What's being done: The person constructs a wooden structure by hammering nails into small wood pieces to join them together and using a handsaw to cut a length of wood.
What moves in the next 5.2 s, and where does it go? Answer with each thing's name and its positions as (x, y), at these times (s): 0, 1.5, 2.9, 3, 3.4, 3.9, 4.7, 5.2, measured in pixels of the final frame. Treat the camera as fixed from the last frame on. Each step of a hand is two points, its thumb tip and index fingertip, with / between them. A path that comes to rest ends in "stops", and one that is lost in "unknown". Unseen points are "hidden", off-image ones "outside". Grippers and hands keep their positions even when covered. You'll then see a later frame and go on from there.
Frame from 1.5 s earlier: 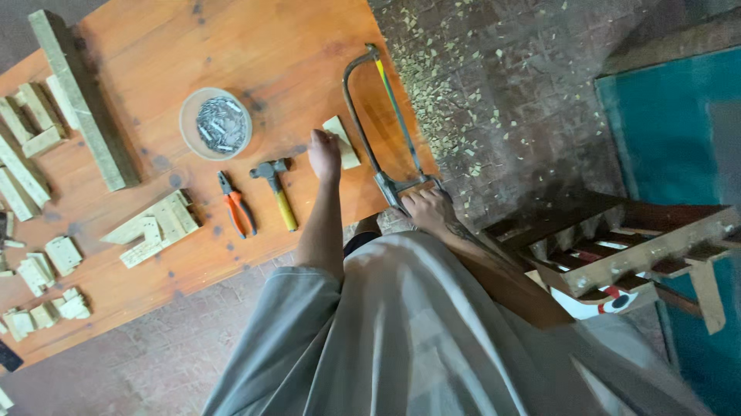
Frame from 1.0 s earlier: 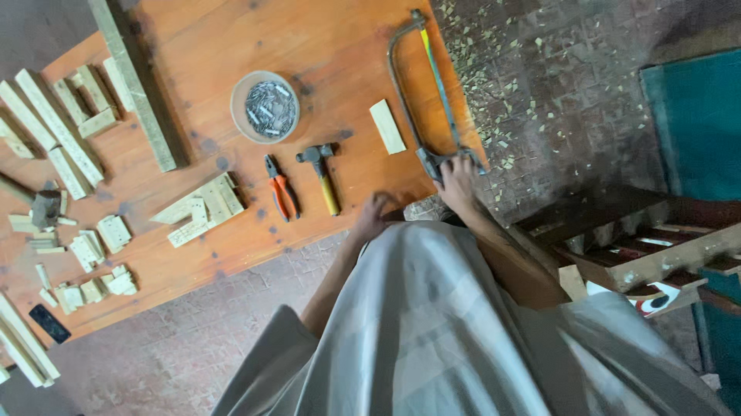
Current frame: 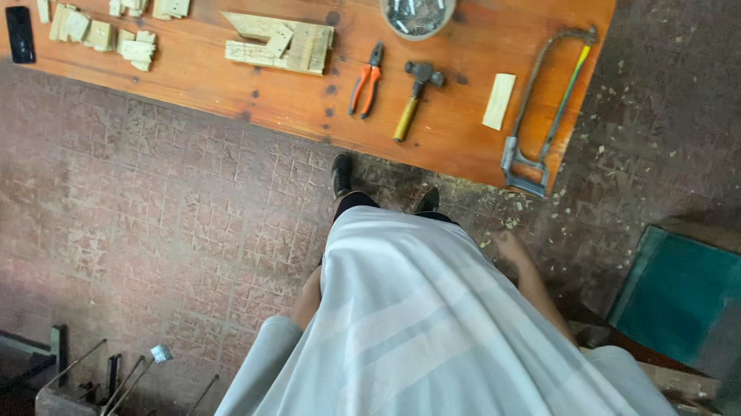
small tan wood slat: (59, 22) (59, 22) (59, 22) (59, 22) (59, 22) (59, 22) (29, 21) (239, 73)
left hand: (351, 238)/(349, 236) (179, 96)/(183, 94) (63, 43)/(49, 25) (61, 40)/(51, 22) (73, 25)/(49, 12) (61, 42)/(44, 29) (34, 39)/(13, 28) (215, 67)/(225, 50)
right hand: (494, 236)/(498, 237) (273, 48)/(286, 52) (202, 78)/(218, 87) (198, 77)/(214, 87) (200, 82)/(216, 92) (220, 96)/(234, 106) (243, 102)/(255, 112) (249, 83)/(254, 88)

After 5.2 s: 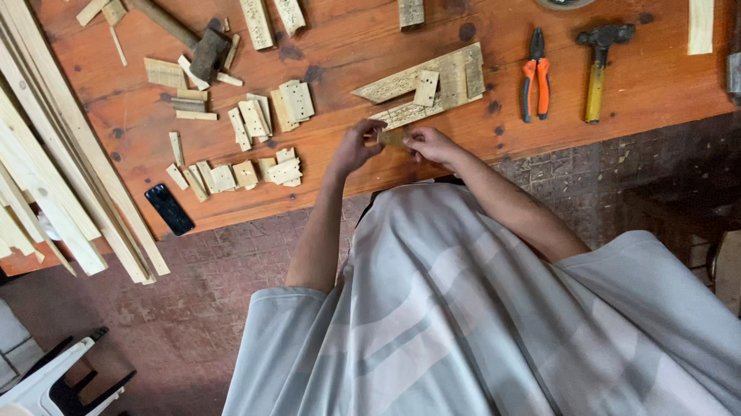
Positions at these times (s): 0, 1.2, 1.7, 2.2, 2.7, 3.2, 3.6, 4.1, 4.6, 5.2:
small tan wood slat: (393, 136) (404, 97) (408, 92) stops
left hand: (384, 147)/(386, 124) (405, 125)/(402, 106) (413, 120)/(401, 100) (420, 129)/(403, 94) (419, 132)/(400, 93) (416, 135)/(400, 99) stops
right hand: (404, 140)/(405, 141) (538, 59)/(534, 61) unknown

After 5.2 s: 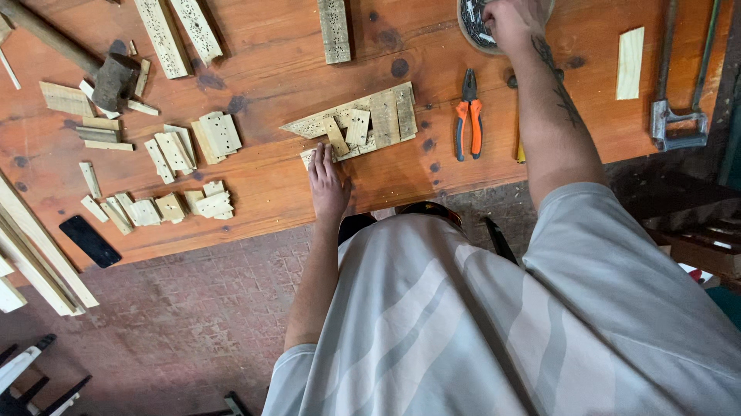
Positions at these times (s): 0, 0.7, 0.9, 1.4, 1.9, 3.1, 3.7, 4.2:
small tan wood slat: (336, 135) (336, 135) (336, 135) (336, 135) (330, 140) stops
small metal nail: hidden hidden hidden hidden (458, 38) (326, 129) stops
left hand: (349, 179)/(328, 146) (349, 179)/(329, 146) (351, 179)/(329, 145) (350, 177)/(328, 145) (341, 157)/(310, 134) (337, 155)/(323, 129) (336, 148)/(323, 123) (336, 144)/(320, 121)
right hand: (489, 19)/(484, 19) (516, 17)/(509, 11) (503, 15)/(503, 6) (496, 23)/(498, 30) (452, 41)/(451, 39) (327, 133)/(325, 132) (334, 129)/(333, 126) (332, 129)/(332, 128)

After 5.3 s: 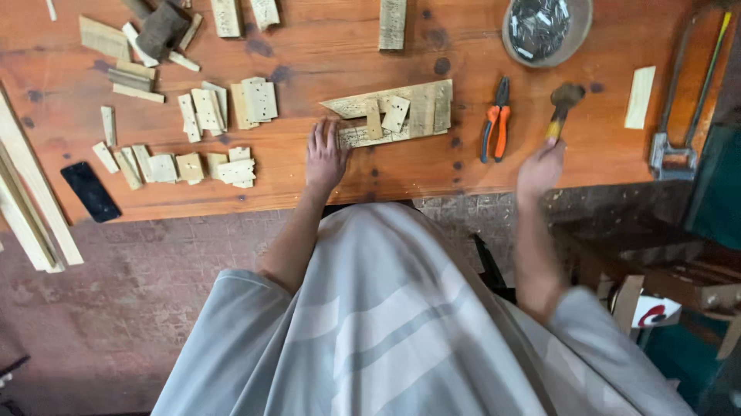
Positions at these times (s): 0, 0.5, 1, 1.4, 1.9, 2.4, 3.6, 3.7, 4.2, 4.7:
hammer with yellow handle: (559, 116) (393, 129) (412, 122) (432, 113) (541, 135) (531, 132) (529, 145) stops
left hand: (351, 148)/(334, 121) (347, 143)/(328, 134) (347, 143)/(331, 140) (346, 144)/(339, 121) (372, 126)/(373, 112) (378, 171)/(362, 142) (365, 198)/(361, 182) (370, 195)/(362, 178) (361, 198)/(356, 183) (367, 173)/(362, 156)
right hand: (552, 140)/(553, 139) (399, 149)/(410, 148) (414, 140)/(420, 143) (434, 137)/(442, 139) (525, 155)/(536, 164) (514, 160)/(519, 161) (549, 17)/(550, 19) (533, 33)/(537, 25) (545, 27)/(550, 37) (462, 117)/(464, 114)

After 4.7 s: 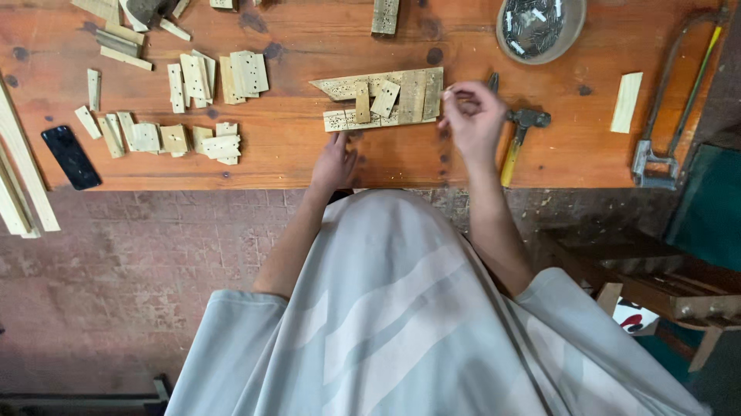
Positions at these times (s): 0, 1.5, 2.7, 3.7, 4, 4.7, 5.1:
hammer with yellow handle: (518, 140) (518, 140) (518, 140) (524, 129) (483, 138) (388, 120) (401, 119)
small metal nail: (448, 91) (364, 116) (360, 110) hidden hidden hidden hidden
left hand: (355, 154)/(351, 137) (351, 134)/(350, 120) (355, 116)/(356, 109) (335, 150)/(337, 119) (336, 157)/(337, 120) (335, 158)/(340, 122) (344, 151)/(343, 120)
right hand: (448, 94)/(450, 92) (366, 115)/(368, 116) (362, 112)/(364, 113) (508, 149)/(521, 151) (460, 149)/(471, 155) (400, 139)/(406, 141) (408, 141)/(415, 144)

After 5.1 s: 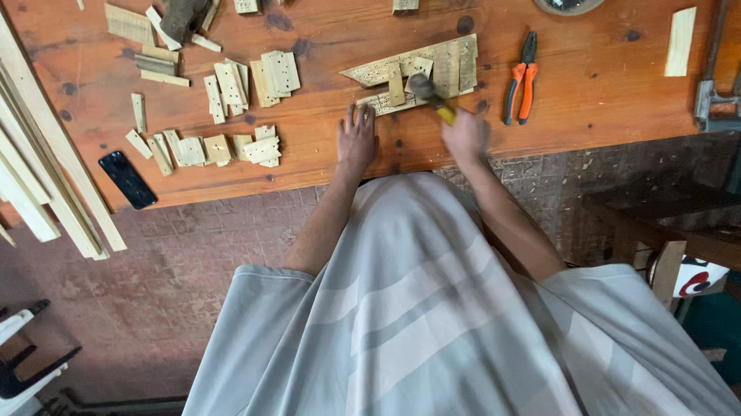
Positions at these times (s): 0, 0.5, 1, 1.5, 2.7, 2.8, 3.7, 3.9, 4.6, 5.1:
hammer with yellow handle: (432, 98) (583, 106) (567, 103) (568, 112) stops
small grayish wood slat: (174, 146) (174, 146) (174, 146) (174, 146) (220, 157) (272, 137) (375, 87) stops
left hand: (377, 140)/(373, 108) (393, 116)/(394, 96) (389, 165)/(383, 136) (260, 197)/(252, 191) (236, 179)/(217, 179) (279, 159)/(264, 156) (393, 110)/(369, 111) (393, 113)/(368, 112) (381, 119)/(361, 71) (386, 122)/(367, 59)
right hand: (441, 119)/(450, 121) (557, 124)/(565, 135) (552, 127)/(573, 125) (525, 89)/(533, 93) (415, 141)/(424, 143) (414, 144)/(423, 146) (499, 166)/(503, 163) (508, 154)/(515, 154) (526, 143)/(532, 141) (531, 145)/(537, 143)

